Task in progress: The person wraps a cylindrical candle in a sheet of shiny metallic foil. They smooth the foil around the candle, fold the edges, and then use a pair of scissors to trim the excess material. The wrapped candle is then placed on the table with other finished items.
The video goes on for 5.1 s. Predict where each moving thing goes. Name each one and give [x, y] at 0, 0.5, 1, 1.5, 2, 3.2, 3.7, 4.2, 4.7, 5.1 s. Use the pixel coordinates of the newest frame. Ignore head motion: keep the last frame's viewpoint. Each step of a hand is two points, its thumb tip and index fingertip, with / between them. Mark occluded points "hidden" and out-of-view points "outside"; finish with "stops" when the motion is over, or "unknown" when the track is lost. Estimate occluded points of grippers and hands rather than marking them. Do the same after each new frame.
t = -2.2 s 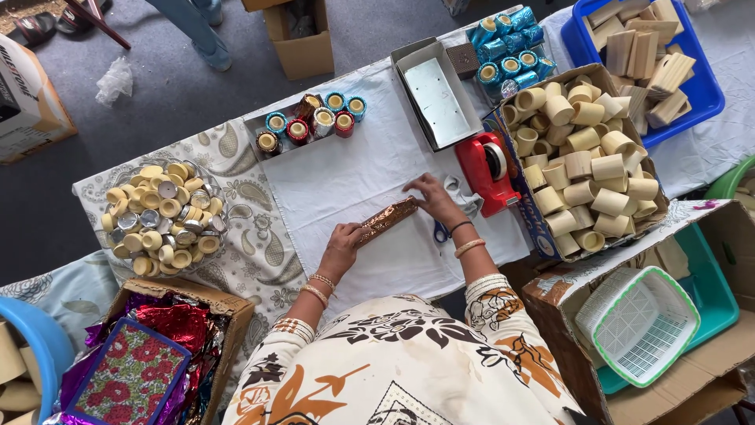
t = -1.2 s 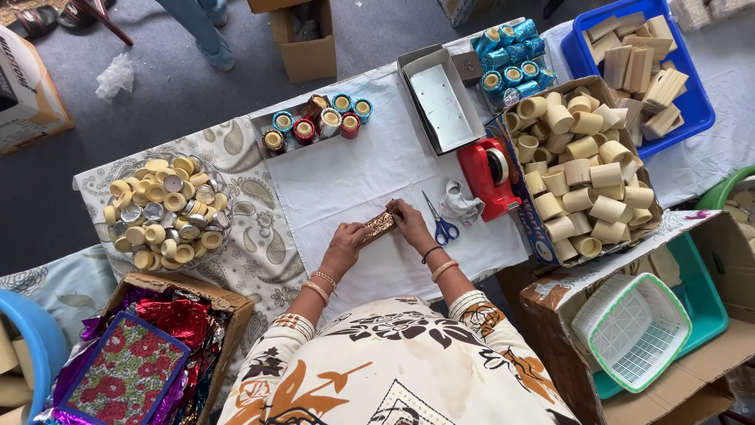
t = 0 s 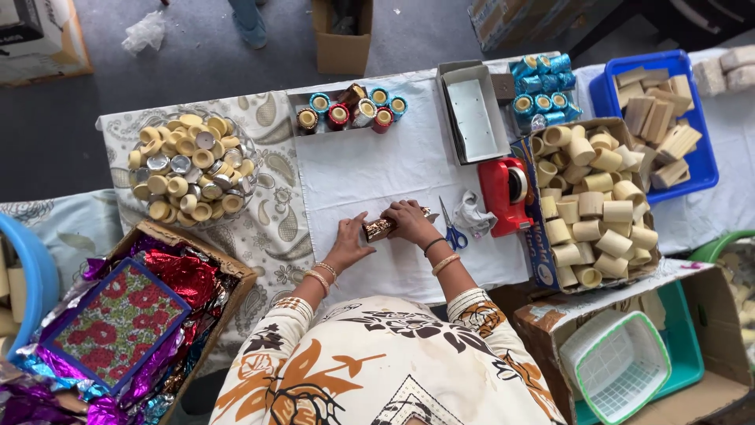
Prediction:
copper and silver foil sheet: [381, 228] [385, 226] [374, 223] [381, 217] [388, 214] [387, 210] [387, 209] [388, 200] stops
left hand: [373, 251]/[367, 214] [377, 241]/[373, 202] [366, 238]/[363, 208] [357, 225]/[355, 213] [363, 227]/[355, 208] [364, 229]/[369, 213] [370, 249]/[376, 240] [372, 233]/[379, 226] [378, 217]/[378, 214] [376, 210]/[375, 206]
right hand: [390, 239]/[382, 217] [389, 240]/[388, 216] [382, 235]/[379, 213] [403, 215]/[402, 202] [387, 235]/[381, 210] [396, 230]/[393, 206] [401, 224]/[389, 207] [392, 225]/[387, 205] [388, 226]/[390, 203] [395, 214]/[392, 206]

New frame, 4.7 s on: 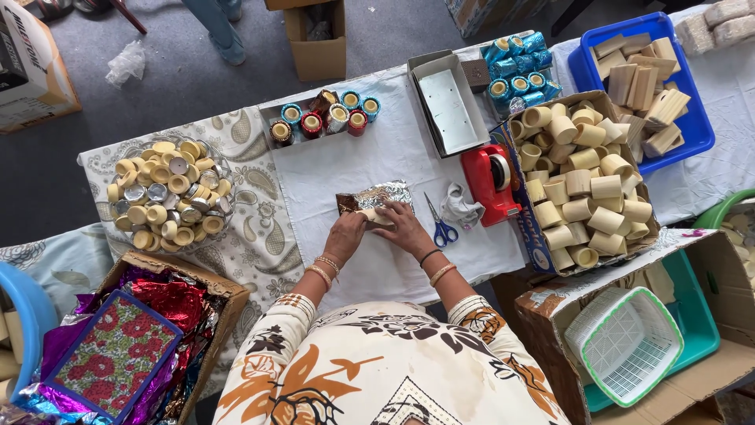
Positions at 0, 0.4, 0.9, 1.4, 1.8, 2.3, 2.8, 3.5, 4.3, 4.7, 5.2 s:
left hand: [365, 224]/[365, 220] [362, 216]/[361, 212] [369, 226]/[376, 217] [372, 228]/[379, 216] [370, 229]/[381, 215] [372, 230]/[380, 217] [369, 230]/[380, 216] [367, 226]/[381, 214] [363, 227]/[374, 208] [357, 224]/[371, 205] [351, 204]/[356, 197]
right hand: [376, 231]/[376, 208] [383, 219]/[379, 210] [382, 212]/[380, 206] [400, 211]/[398, 198] [409, 199]/[409, 193] [354, 206]/[352, 193] [368, 208]/[367, 207] [381, 220]/[373, 212] [389, 224]/[383, 217] [393, 225]/[378, 203] [391, 224]/[378, 203]

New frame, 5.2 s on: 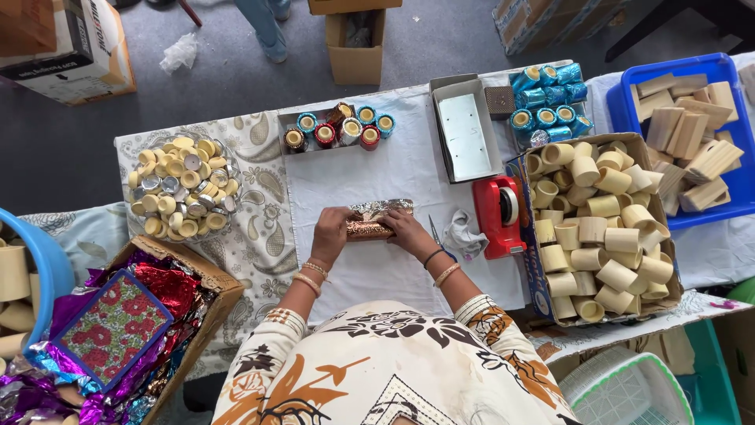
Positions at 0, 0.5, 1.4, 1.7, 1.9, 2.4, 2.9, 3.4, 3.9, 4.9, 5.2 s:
left hand: [348, 219]/[354, 212] [363, 237]/[374, 223] [362, 236]/[374, 222] [361, 236]/[375, 222] [360, 236]/[375, 222] [361, 236]/[376, 223] [364, 243]/[379, 226] [363, 245]/[378, 227] [363, 247]/[377, 228] [366, 244]/[378, 228] [367, 243]/[377, 225]
right hand: [389, 243]/[378, 221] [389, 243]/[380, 217] [514, 240]/[516, 237] [520, 245]/[519, 238] [518, 251]/[527, 245] [502, 260]/[501, 263] [402, 227]/[406, 226] [387, 221]/[391, 222] [386, 226]/[388, 217] [387, 210]/[387, 205] [391, 217]/[390, 213]

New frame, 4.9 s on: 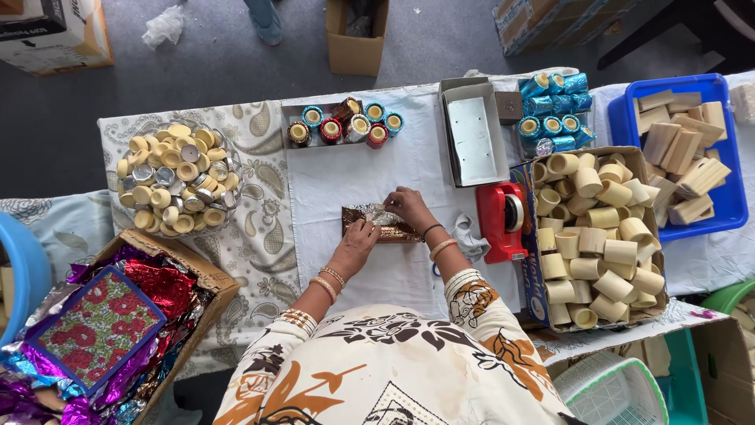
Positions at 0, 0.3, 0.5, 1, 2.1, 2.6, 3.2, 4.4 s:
left hand: [363, 243]/[377, 227] [365, 242]/[376, 224] [365, 241]/[375, 228] [367, 240]/[372, 233] [355, 228]/[361, 228] [354, 244]/[360, 232] [365, 242]/[376, 226] [366, 241]/[377, 223]
right hand: [386, 209]/[386, 204] [391, 217]/[390, 213] [391, 224]/[391, 221] [396, 234]/[395, 229] [397, 232]/[387, 222] [394, 233]/[388, 226] [401, 234]/[399, 229] [517, 242]/[522, 242]

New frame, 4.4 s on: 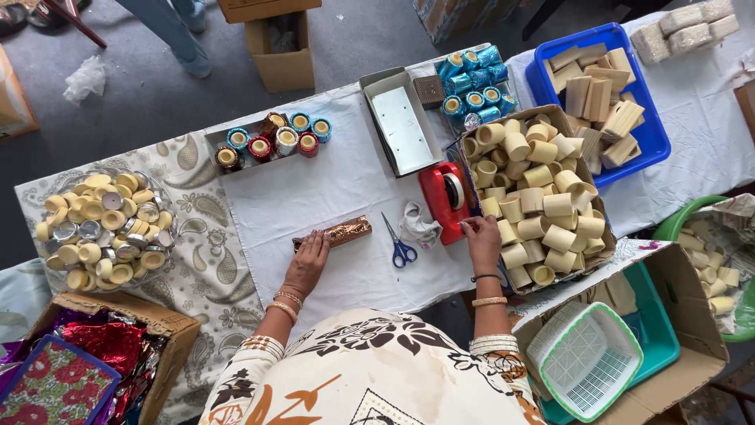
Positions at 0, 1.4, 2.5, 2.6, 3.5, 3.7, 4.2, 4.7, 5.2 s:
right hand: [463, 222]/[467, 222] [380, 251]/[382, 251] [350, 233]/[359, 235] [350, 233]/[357, 235] [470, 232]/[474, 226] [469, 226]/[469, 220] [467, 223]/[467, 223] [470, 231]/[475, 231] [472, 233]/[473, 234]

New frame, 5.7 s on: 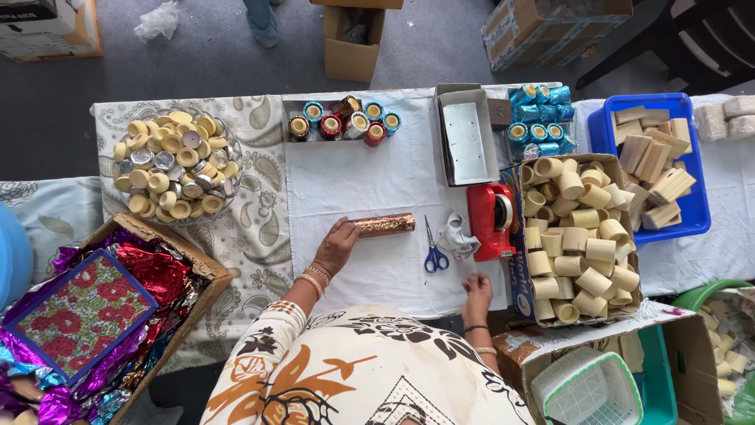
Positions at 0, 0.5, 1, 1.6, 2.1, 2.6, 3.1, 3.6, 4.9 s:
copper and silver foil sheet: [380, 224] [380, 227] [382, 225] [381, 225] [381, 224] [389, 222] [394, 204] [391, 203] [381, 208]
left hand: [355, 237]/[358, 226] [353, 238]/[359, 230] [353, 238]/[359, 233] [354, 238]/[360, 233] [353, 235]/[359, 231] [375, 238]/[378, 209] [384, 228]/[381, 200] [379, 216]/[382, 190] [377, 203]/[376, 200]
right hand: [473, 273]/[475, 271] [369, 220]/[370, 222] [364, 223]/[367, 225] [365, 229]/[375, 224] [365, 230]/[371, 217] [399, 231]/[406, 229] [387, 218]/[400, 200] [387, 217]/[394, 195] [383, 210]/[390, 188]

